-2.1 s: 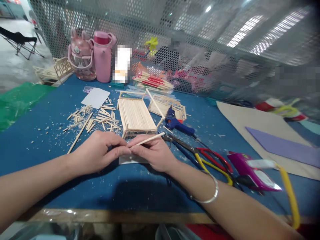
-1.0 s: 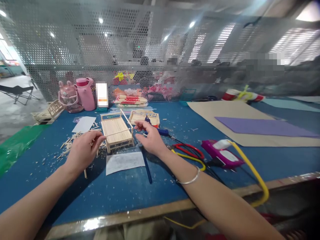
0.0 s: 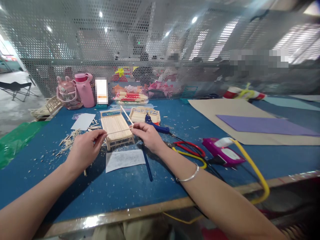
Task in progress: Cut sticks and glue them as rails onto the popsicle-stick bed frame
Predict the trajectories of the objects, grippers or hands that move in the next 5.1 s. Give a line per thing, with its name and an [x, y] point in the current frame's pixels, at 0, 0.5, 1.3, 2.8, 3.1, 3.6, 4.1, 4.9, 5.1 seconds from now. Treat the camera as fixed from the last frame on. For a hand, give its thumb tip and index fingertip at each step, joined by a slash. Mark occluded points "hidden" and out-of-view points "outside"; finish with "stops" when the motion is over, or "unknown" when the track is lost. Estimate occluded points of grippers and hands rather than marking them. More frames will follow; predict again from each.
right hand: [131, 130]/[130, 129] [129, 128]/[130, 130] [134, 133]/[132, 128] [130, 130]/[130, 130] [130, 130]/[130, 130] [138, 126]/[135, 124] [132, 130]/[131, 130] stops

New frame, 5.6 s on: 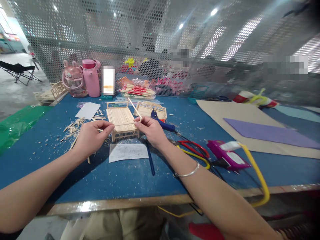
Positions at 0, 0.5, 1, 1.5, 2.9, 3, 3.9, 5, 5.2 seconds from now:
right hand: [134, 123]/[134, 123] [133, 123]/[133, 124] [133, 124]/[134, 124] [133, 123]/[134, 124] [146, 123]/[142, 119] [142, 124]/[140, 121] [138, 125]/[140, 124] [132, 126]/[127, 122] [131, 125]/[127, 124]

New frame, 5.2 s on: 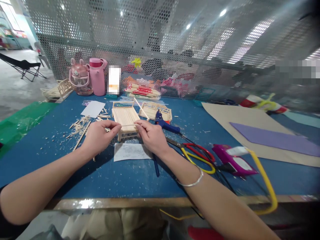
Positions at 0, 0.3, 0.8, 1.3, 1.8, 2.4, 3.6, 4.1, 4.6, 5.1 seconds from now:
short thin wooden stick: [130, 125] [131, 126] [138, 134] [129, 146] [125, 141] [123, 151] [124, 139] [124, 140] [125, 144] [128, 147]
left hand: [120, 126]/[121, 129] [120, 126]/[120, 119] [125, 139]/[128, 141] [113, 150]/[117, 145] [114, 155]/[117, 147] stops
right hand: [136, 125]/[132, 124] [139, 126]/[134, 124] [136, 142]/[145, 148] [121, 146]/[127, 156] [116, 146]/[121, 153] [115, 149]/[120, 154] [116, 144]/[120, 154] [116, 144]/[120, 155] [117, 150]/[127, 159] [120, 153]/[125, 161]

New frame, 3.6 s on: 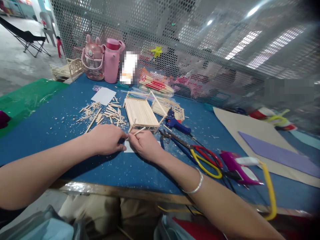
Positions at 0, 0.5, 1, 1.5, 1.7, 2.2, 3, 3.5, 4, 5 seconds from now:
short thin wooden stick: [138, 132] [138, 132] [139, 137] [142, 141] [141, 142] [138, 146] [136, 145] [140, 142] [140, 142] [148, 112]
left hand: [125, 146]/[126, 139] [125, 147]/[127, 139] [124, 146]/[128, 137] [124, 146]/[128, 138] [124, 147]/[128, 138] [125, 147]/[128, 139] [126, 148]/[129, 140] [125, 148]/[128, 139] [124, 147]/[128, 138] [134, 115]/[132, 117]
right hand: [129, 136]/[131, 146] [129, 136]/[132, 147] [130, 142]/[140, 152] [133, 146]/[137, 154] [133, 146]/[134, 153] [134, 148]/[135, 155] [133, 148]/[135, 154] [134, 148]/[136, 154] [135, 149]/[138, 154] [183, 110]/[184, 107]

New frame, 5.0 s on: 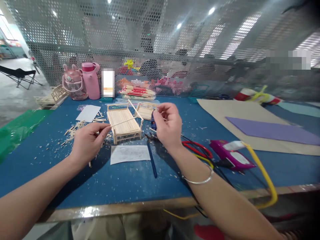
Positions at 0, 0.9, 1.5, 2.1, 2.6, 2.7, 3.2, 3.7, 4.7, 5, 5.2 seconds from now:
short thin wooden stick: [124, 121] [128, 126] stops
left hand: [110, 128]/[111, 129] [115, 129]/[116, 130] [117, 128]/[118, 131] [115, 129]/[115, 129] [116, 128]/[117, 130] stops
right hand: [152, 114]/[153, 111] [141, 126]/[138, 125] [139, 127]/[140, 124] [139, 125]/[140, 123] [139, 125]/[140, 125] [139, 125]/[140, 126] [140, 128]/[139, 125] [140, 128]/[138, 125] [139, 126]/[140, 126] stops

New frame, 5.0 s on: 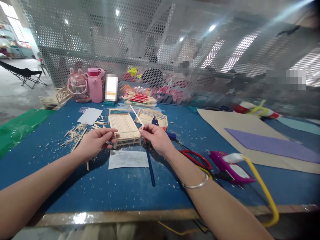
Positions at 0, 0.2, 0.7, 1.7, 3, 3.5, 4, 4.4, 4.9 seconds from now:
short thin wooden stick: [128, 131] [128, 132] [127, 132] [128, 132] [127, 150] [129, 148] [129, 147] [125, 150] [124, 153]
left hand: [115, 132]/[118, 132] [116, 132]/[118, 134] [113, 134]/[115, 134] [115, 134]/[115, 134] [120, 164]/[122, 164] [119, 164]/[122, 164] [120, 163]/[117, 164] stops
right hand: [138, 131]/[140, 131] [138, 131]/[140, 131] [139, 131]/[140, 132] [153, 124]/[151, 123] [124, 154]/[127, 162] [124, 153]/[126, 160] [124, 152]/[127, 159] [120, 155]/[120, 159] [118, 155]/[119, 161]

